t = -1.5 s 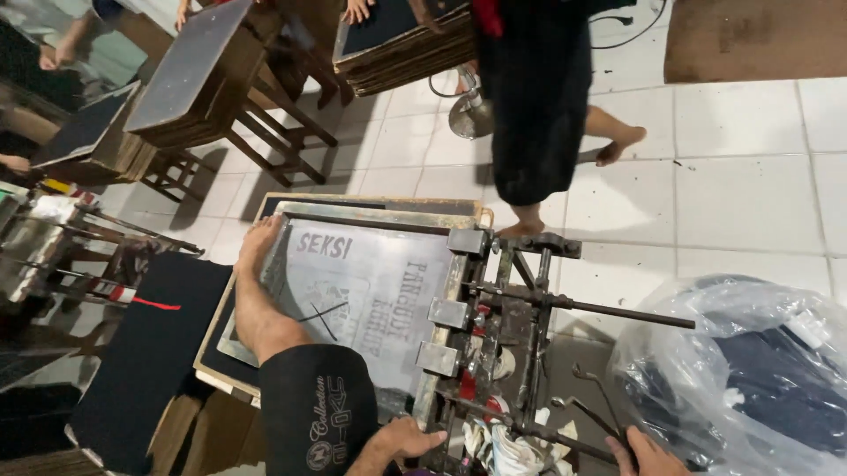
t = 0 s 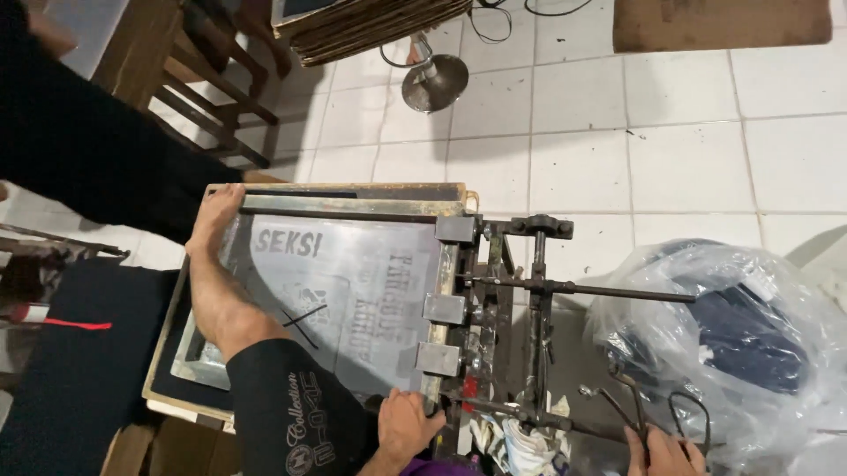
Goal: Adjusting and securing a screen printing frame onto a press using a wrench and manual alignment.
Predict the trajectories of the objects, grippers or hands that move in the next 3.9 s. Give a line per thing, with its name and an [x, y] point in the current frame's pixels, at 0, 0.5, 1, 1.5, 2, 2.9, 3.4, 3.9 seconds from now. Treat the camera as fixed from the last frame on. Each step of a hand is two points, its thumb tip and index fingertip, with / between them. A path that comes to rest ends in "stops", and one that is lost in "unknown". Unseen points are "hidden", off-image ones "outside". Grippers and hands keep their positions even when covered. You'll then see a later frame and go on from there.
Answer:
dark offset ring wrench: [622, 414] [692, 421] [521, 406] [451, 474] [457, 469] [436, 435] [439, 432] [493, 470]
slim bent metal wrench: [639, 407] [724, 414] [549, 419] [512, 427] [513, 428] [496, 413] [489, 411] hidden
left hand: [446, 413]/[420, 417] [448, 413]/[418, 413] [506, 387]/[527, 380] [452, 454]/[458, 451] [464, 458]/[465, 450] [446, 415]/[449, 423] [450, 424]/[452, 428] [480, 436]/[492, 433]
right hand: [630, 428]/[641, 440] [680, 416]/[672, 421] [538, 428]/[529, 414] [516, 405]/[512, 388] [509, 390]/[509, 385] [514, 383]/[502, 380] [505, 386]/[502, 390] [453, 402]/[458, 398]

